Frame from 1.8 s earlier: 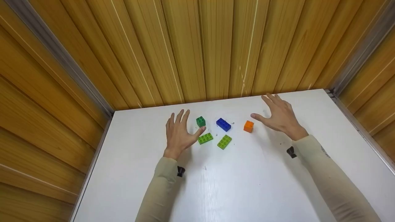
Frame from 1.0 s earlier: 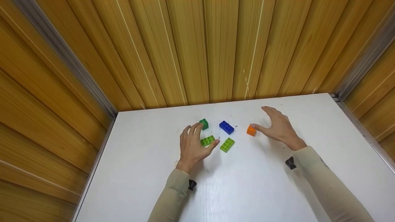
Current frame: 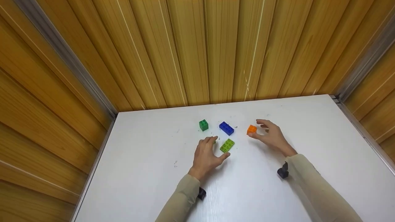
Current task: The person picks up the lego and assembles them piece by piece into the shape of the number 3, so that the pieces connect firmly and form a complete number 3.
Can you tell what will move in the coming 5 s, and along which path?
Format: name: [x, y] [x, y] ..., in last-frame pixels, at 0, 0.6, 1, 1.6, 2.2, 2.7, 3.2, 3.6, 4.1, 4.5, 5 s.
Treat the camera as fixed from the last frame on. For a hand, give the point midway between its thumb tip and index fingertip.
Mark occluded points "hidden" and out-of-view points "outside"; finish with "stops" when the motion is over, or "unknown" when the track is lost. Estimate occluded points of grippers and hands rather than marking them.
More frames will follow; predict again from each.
orange square lego brick: [252, 130] [252, 130] [252, 130] [252, 130] [251, 130] [248, 130] [247, 132] [245, 134] [242, 136] [238, 138] [235, 139]
right hand: [256, 129] [255, 132] [255, 132] [255, 131] [253, 131] [251, 131] [250, 133] [248, 135] [245, 138] [240, 139] [238, 140]

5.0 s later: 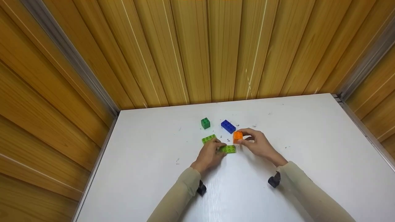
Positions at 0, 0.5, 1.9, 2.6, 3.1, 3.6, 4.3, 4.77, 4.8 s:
orange square lego brick: [238, 137] [236, 138] [232, 142] stops
right hand: [240, 139] [237, 140] [234, 144] [233, 145] stops

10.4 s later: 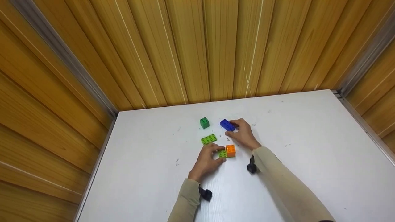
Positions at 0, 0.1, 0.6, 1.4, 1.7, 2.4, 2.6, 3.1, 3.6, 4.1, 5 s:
blue long lego brick: [227, 125] [228, 125] [228, 125] [228, 125] [229, 125] [232, 123] [232, 124] [234, 125] [232, 128] [231, 130] [230, 135]
right hand: [231, 128] [231, 128] [232, 128] [233, 127] [234, 127] [237, 126] [237, 127] [239, 128] [237, 130] [235, 132] [234, 138]

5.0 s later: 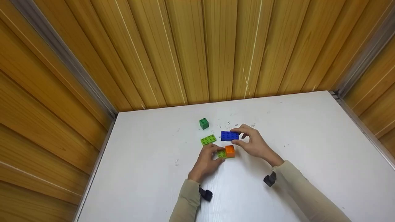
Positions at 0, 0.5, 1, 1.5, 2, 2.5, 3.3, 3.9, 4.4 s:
blue long lego brick: [230, 136] [229, 139] [228, 142] [227, 143] [227, 146] stops
right hand: [233, 138] [233, 141] [232, 144] [232, 145] [231, 147] stops

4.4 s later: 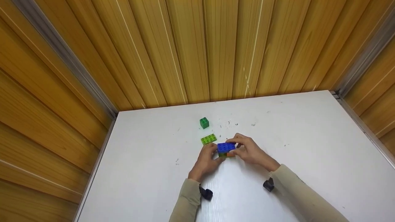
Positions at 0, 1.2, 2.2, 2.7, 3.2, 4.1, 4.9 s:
left hand: [228, 155] [228, 155] [220, 147] [212, 137] [210, 130] [206, 125] [207, 125]

